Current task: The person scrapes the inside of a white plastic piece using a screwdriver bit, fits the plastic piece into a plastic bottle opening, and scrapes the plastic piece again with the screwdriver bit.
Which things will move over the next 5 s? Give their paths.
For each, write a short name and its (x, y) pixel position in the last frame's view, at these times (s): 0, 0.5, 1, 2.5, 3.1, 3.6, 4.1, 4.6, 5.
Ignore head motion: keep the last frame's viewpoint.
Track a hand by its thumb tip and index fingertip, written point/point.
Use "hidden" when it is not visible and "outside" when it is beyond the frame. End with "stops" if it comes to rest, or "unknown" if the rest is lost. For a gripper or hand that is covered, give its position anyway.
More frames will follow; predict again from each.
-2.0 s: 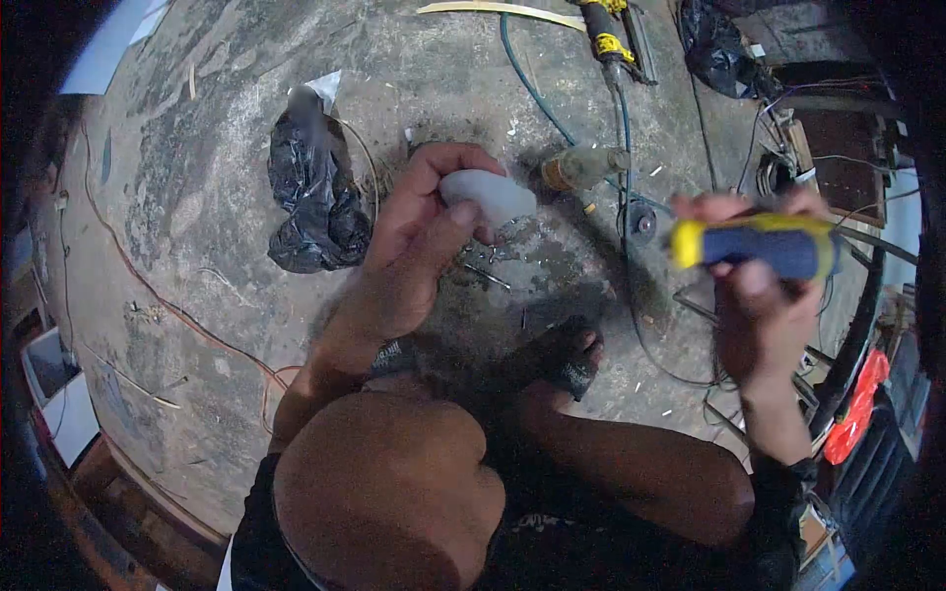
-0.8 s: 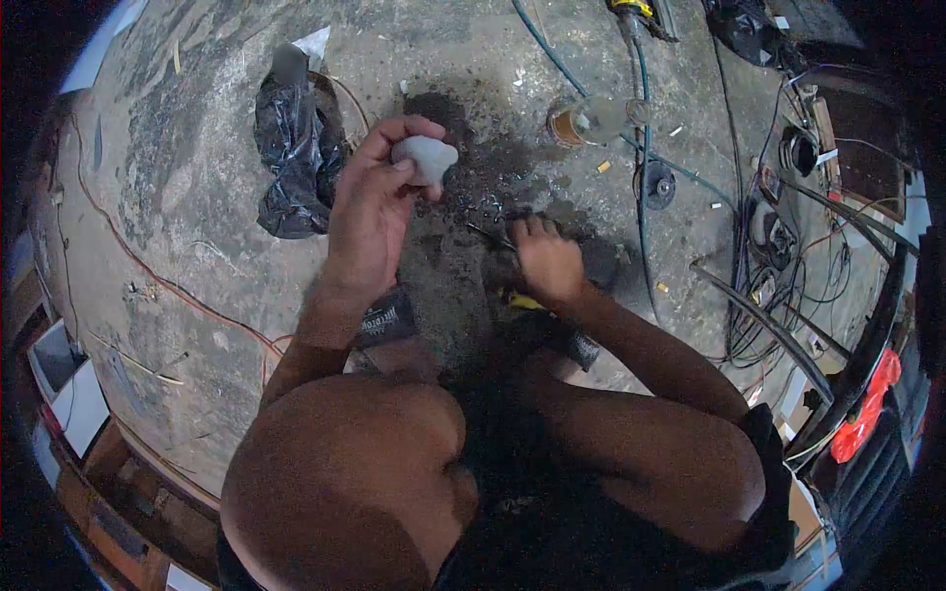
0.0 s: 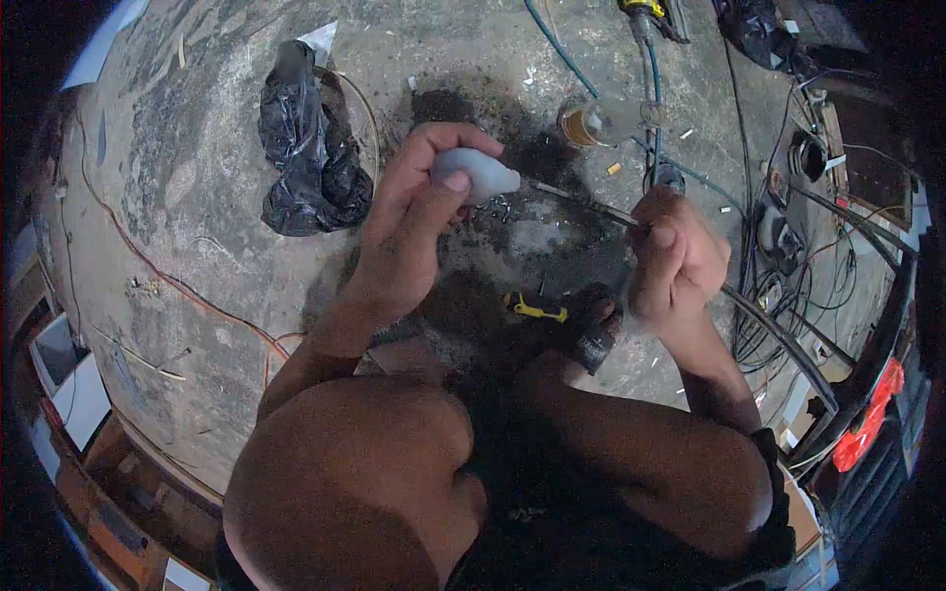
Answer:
small white plastic bottle: (476, 174) (511, 233) (519, 248) (524, 232) (475, 194) (437, 166) (467, 192) (476, 225) (487, 238)
long metal screwdriver bit: (609, 211) hidden hidden hidden hidden (547, 229) (602, 242) (622, 264) (610, 296)
left hand: (461, 169)/(485, 141) (512, 205)/(520, 204) (538, 261)/(525, 243) (515, 241)/(524, 225) (511, 238)/(501, 231) (425, 163)/(423, 160) (515, 184)/(490, 192) (540, 213)/(493, 217) (552, 202)/(508, 237)
right hand: (647, 213)/(644, 231) (566, 243)/(564, 239) (577, 276)/(563, 251) (539, 254)/(530, 238) (555, 247)/(553, 233) (585, 247)/(581, 240) (639, 267)/(640, 267) (657, 292)/(657, 271) (654, 322)/(667, 287)

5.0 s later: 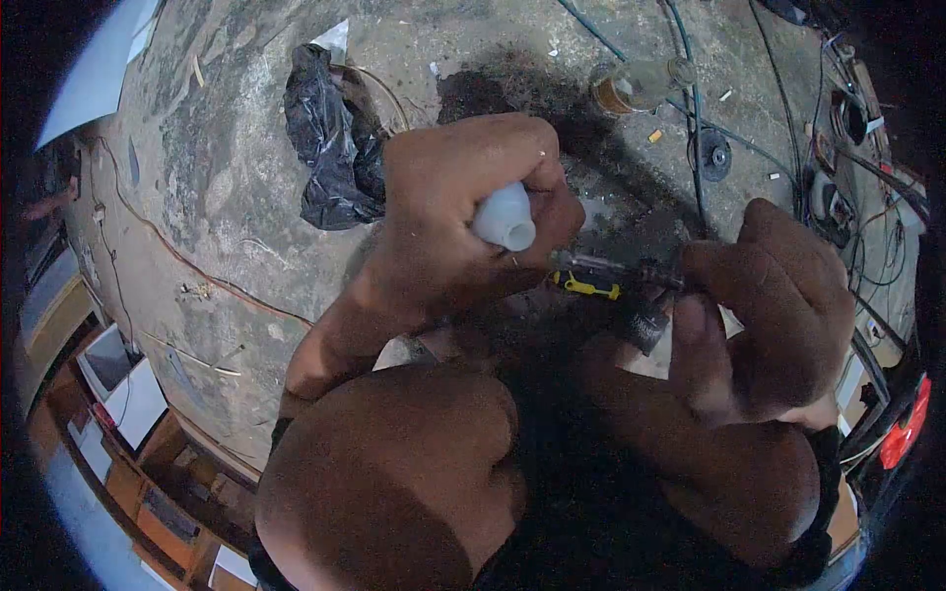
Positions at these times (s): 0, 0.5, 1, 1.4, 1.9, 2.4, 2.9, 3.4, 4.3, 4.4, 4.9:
small white plastic bottle: (503, 216) (547, 217) hidden hidden hidden (426, 101) (426, 128) (445, 136) (549, 187) (576, 199) (604, 224)
long metal screwdriver bit: (643, 273) (583, 197) (627, 215) (624, 224) (618, 217) (626, 225) (616, 233) (620, 217) (699, 190) (709, 204) (725, 259)
left hand: (572, 171)/(524, 213) (541, 195)/(544, 181) (418, 119)/(423, 112) (408, 98)/(409, 93) (386, 94)/(387, 91) (428, 116)/(425, 80) (439, 136)/(432, 117) (454, 140)/(443, 122) (531, 202)/(551, 163) (555, 214)/(577, 171) (588, 247)/(608, 193)
right hand: (691, 302)/(704, 261) (609, 272)/(596, 239) (658, 241)/(649, 219) (651, 254)/(651, 232) (640, 238)/(646, 229) (645, 247)/(654, 238) (633, 249)/(643, 243) (637, 230)/(634, 213) (733, 200)/(720, 169) (754, 226)/(740, 180) (784, 332)/(783, 254)

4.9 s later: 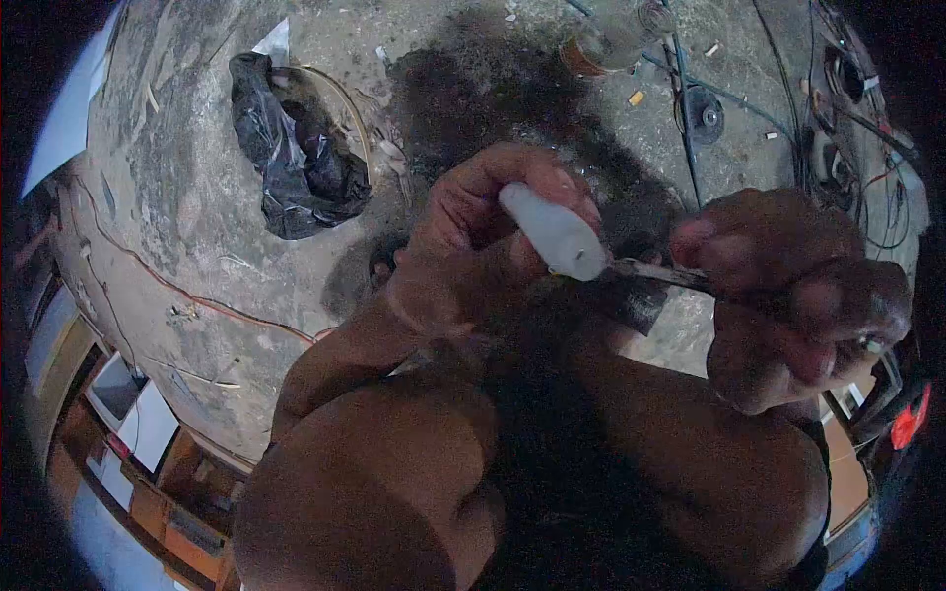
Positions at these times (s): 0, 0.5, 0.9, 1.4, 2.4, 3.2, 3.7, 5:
small white plastic bottle: (553, 232) (584, 246) (586, 293) (588, 363) hidden hidden (537, 60) (164, 60)
long metal screwdriver bit: (724, 288) (750, 302) (765, 341) (796, 338) (883, 372) (783, 555) hidden (593, 171)
left hand: (528, 270)/(560, 186) (530, 279)/(597, 184) (497, 336)/(620, 222) (483, 458)/(673, 288) unknown
right hand: (797, 403)/(811, 287) (841, 444)/(846, 350) (811, 428)/(828, 380) (839, 460)/(859, 383) unknown

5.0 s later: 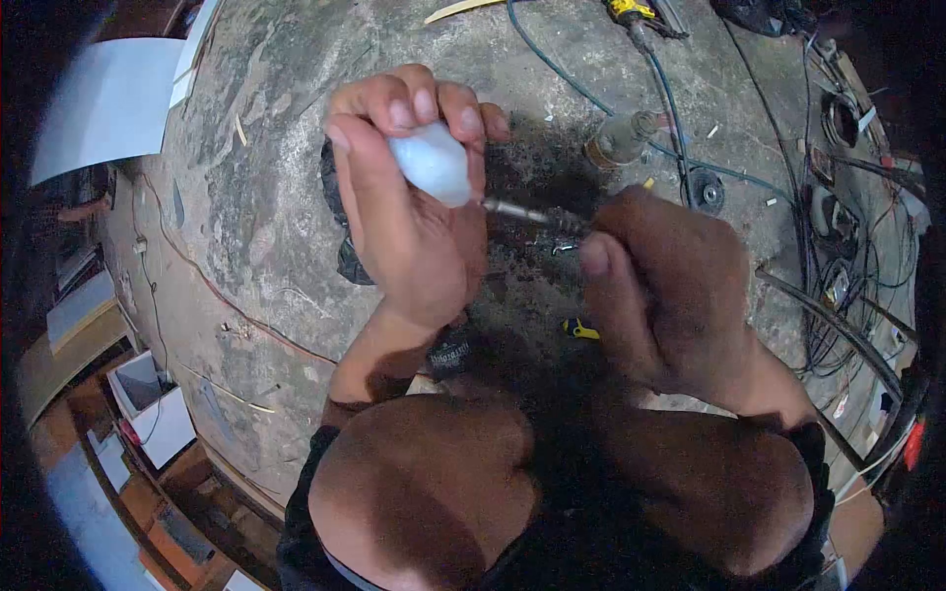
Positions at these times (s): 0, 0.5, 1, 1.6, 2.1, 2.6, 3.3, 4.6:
small white plastic bottle: (432, 163) (490, 215) hidden hidden hidden hidden hidden (438, 258)
long metal screwdriver bit: (559, 223) hidden hidden hidden hidden hidden hidden (569, 289)
left hand: (324, 129)/(405, 121) (339, 151)/(437, 222) (403, 116)/(428, 257) (477, 165)/(477, 303) (625, 363)/(597, 382) (579, 311)/(526, 342) (433, 265)/(453, 364) (404, 179)/(406, 206)
right hand: (590, 246)/(601, 246) (530, 254)/(535, 246) (523, 329)/(511, 319) (529, 348)/(510, 362) (532, 382)/(505, 379) (525, 338)/(504, 343) (518, 326)/(539, 351) (578, 308)/(617, 294)

